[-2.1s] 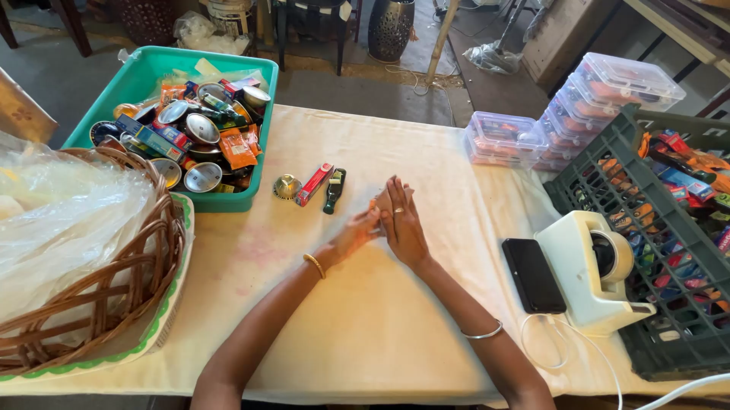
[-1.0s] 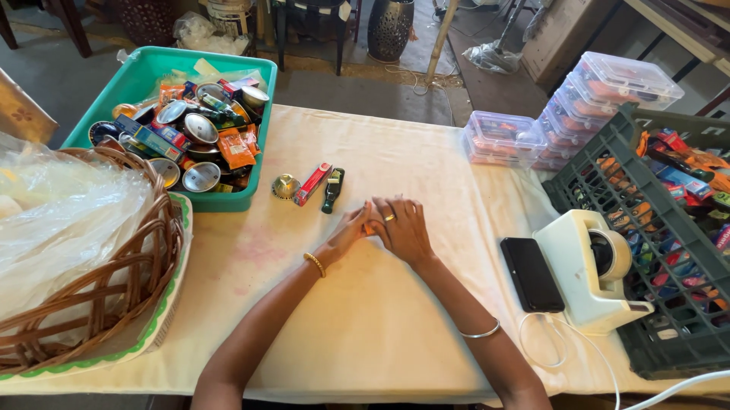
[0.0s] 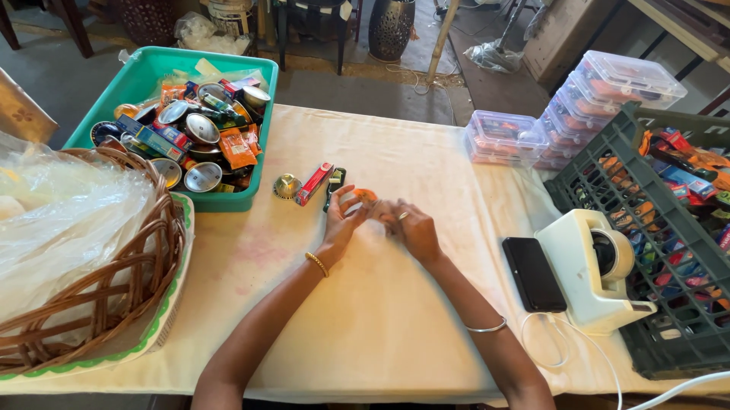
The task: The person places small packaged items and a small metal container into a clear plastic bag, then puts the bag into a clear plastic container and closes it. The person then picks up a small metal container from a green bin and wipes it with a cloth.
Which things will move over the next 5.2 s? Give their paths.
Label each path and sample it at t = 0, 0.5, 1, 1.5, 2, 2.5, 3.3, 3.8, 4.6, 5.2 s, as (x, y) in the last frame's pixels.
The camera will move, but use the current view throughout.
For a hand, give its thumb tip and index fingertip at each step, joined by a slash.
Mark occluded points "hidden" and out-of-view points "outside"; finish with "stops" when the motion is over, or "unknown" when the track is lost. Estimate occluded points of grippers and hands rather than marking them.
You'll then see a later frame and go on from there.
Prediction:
orange sachet: (363, 197) (361, 195) (363, 187) (370, 232) hidden hidden (306, 210) (312, 208) stops
pinkish-brown cloth: (384, 214) (364, 232) (359, 217) (377, 223) (369, 240) (381, 240) (446, 220) (455, 220) stops
left hand: (365, 208)/(353, 186) (363, 208)/(365, 197) (343, 189)/(372, 189) (364, 202)/(379, 209) (381, 218)/(378, 231) (387, 231)/(376, 221) (362, 215)/(349, 185) (182, 116)/(202, 98) outside/(3, 126) (366, 175)/(365, 161)
right hand: (382, 218)/(391, 208) (361, 231)/(353, 208) (354, 239)/(352, 207) (380, 215)/(380, 190) (365, 227)/(368, 204) (379, 219)/(387, 216) (418, 200)/(417, 183) (390, 216)/(388, 214) (390, 220)/(386, 218) (394, 216)/(393, 204)

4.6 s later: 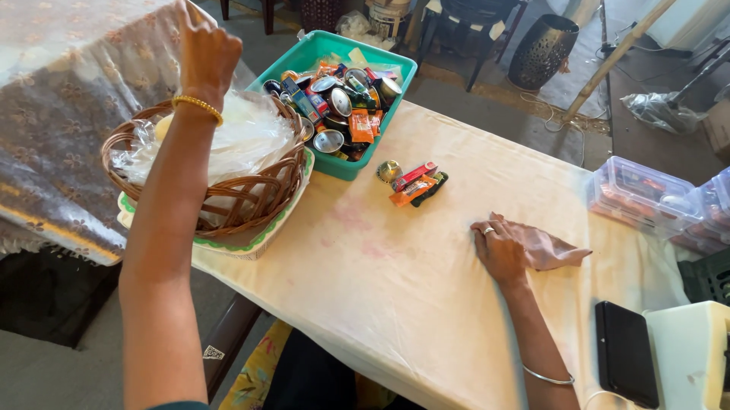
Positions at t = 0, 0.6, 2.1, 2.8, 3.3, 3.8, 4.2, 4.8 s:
left hand: (219, 47)/(218, 63) (475, 174)/(478, 161) (457, 205)/(454, 205) (456, 208)/(453, 208) (453, 202)/(453, 205) (454, 205)/(449, 207) (454, 203)/(447, 202) (453, 199)/(448, 200)
right hand: (478, 232)/(475, 228) (484, 228)/(486, 217) (500, 222)/(507, 218) (508, 225)/(509, 208) (493, 230)/(495, 222) (509, 232)/(505, 239) (508, 219)/(512, 214) (512, 222)/(505, 224)

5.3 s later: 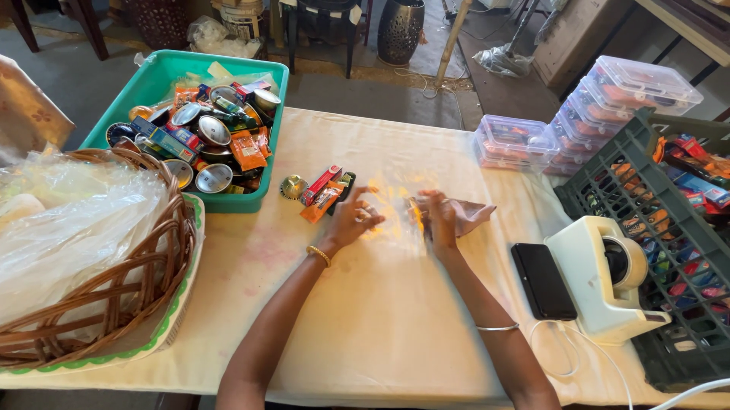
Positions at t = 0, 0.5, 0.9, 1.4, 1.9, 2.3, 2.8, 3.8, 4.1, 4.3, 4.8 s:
clear plastic bag: (395, 207) (389, 186) (386, 181) (391, 181) (383, 190) (383, 197) (384, 198) (387, 212) (396, 209) (400, 213) (416, 196)
left hand: (385, 219)/(375, 193) (377, 211)/(365, 188) (377, 208)/(367, 189) (368, 198)/(365, 191) (351, 192)/(351, 190) (349, 189)/(349, 186) (354, 190)/(351, 187) (352, 188)/(355, 185) (363, 194)/(361, 183) (355, 190)/(350, 176) (329, 188)/(309, 171)
right hand: (433, 192)/(422, 194) (401, 208)/(403, 209) (400, 215)/(400, 210) (426, 195)/(429, 203) (426, 194)/(428, 193) (419, 200)/(424, 193) (416, 200)/(418, 203) (410, 224)/(396, 199) (409, 224)/(379, 195) (401, 222)/(374, 193) (398, 213)/(426, 175)

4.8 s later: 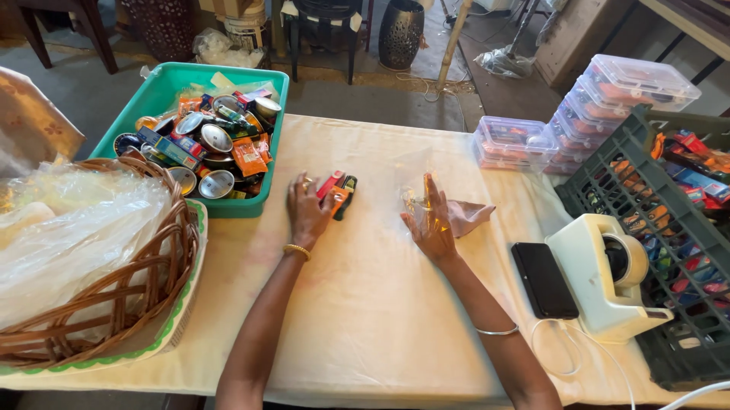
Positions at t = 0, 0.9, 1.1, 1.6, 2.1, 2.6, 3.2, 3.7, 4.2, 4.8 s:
orange sachet: (333, 200) (424, 229) (438, 232) (410, 241) stops
clear plastic bag: (417, 197) (399, 191) (401, 190) (394, 194) (369, 196) (326, 185) (326, 185) (324, 186) (332, 188) (370, 203)
small red and blue toothpaste box: (328, 184) (402, 190) (422, 191) (426, 201) (426, 201) (422, 198) (411, 201) (402, 193) (382, 205) (399, 197)
small dark green bottle: (344, 196) (427, 205) (448, 211) (440, 218) stops
small round gold metal container: (301, 186) hidden hidden hidden (393, 207) stops
left hand: (332, 192)/(312, 175) (397, 235)/(400, 203) (410, 233)/(411, 200) (358, 194)/(388, 182) (354, 207)/(385, 179) (323, 180)/(327, 169) (323, 178)/(328, 168) (317, 178)/(327, 171) (320, 181)/(339, 174) (364, 218)/(373, 188)
right hand: (401, 215)/(427, 177) (378, 233)/(399, 197) (380, 232)/(404, 196) (382, 228)/(391, 192) (372, 243)/(366, 211) (409, 206)/(423, 196) (411, 211)/(419, 198) (408, 206)/(421, 192) (388, 217)/(401, 206) (404, 209)/(414, 194)

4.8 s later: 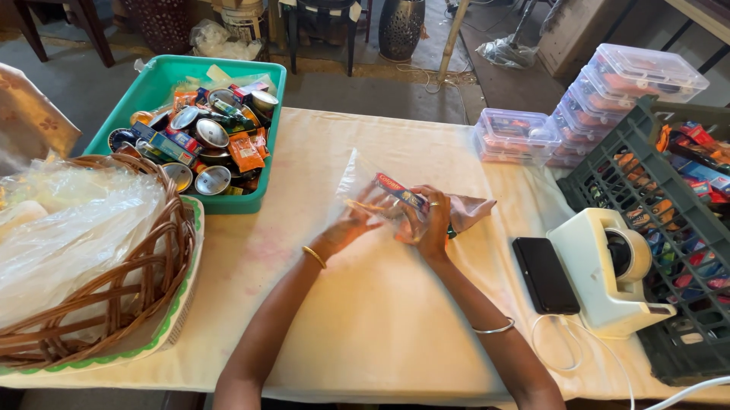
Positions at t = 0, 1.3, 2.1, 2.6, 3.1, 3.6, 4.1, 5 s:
clear plastic bag: (371, 199) (365, 218) (369, 222) (377, 224) (359, 197) (356, 190) (359, 197) (361, 201)
small red and blue toothpaste box: (400, 194) (369, 196) (372, 203) (375, 200) (345, 180) (341, 175) (348, 180) (351, 181)
small dark green bottle: (451, 229) (451, 229) hidden hidden (432, 205) (452, 197) (434, 186) (395, 190)
left hand: (364, 215)/(373, 185) (353, 197)/(355, 194) (363, 206)/(365, 201) (368, 205)/(369, 201) (342, 187)/(341, 180) (339, 183)/(337, 179) (346, 186)/(342, 180) (348, 187)/(345, 182)
right hand: (405, 206)/(416, 190) (403, 211)/(403, 189) (401, 216)/(409, 206) (415, 208)/(428, 192) (424, 213)/(446, 202) (460, 183)/(454, 183) (432, 193)/(447, 173) (421, 204)/(417, 188)

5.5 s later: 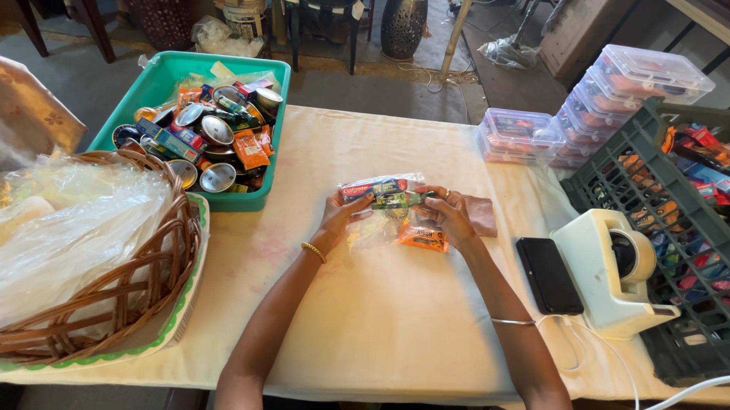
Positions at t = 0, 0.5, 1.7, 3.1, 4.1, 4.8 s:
orange sachet: (423, 238) (423, 238) (419, 239) (386, 217) (364, 222) (363, 220)
clear plastic bag: (379, 210) (376, 205) (345, 187) (371, 207) (363, 209) (362, 209)
small red and blue toothpaste box: (373, 189) (369, 183) (337, 168) (364, 185) (357, 189) (357, 187)
small dark green bottle: (399, 200) (386, 196) (341, 181) (363, 198) (358, 201) (357, 200)
small round gold metal container: (396, 212) (396, 212) (396, 212) hidden (400, 202) (414, 198)
left hand: (368, 197)/(364, 190) (373, 203)/(363, 187) (348, 188)/(335, 175) (366, 206)/(341, 174) (340, 191)/(327, 170) (335, 187)/(327, 172)
right hand: (427, 200)/(420, 190) (413, 198)/(421, 188) (409, 241)/(417, 226) (411, 208)/(416, 196) (402, 213)/(407, 190) (404, 207)/(404, 203)

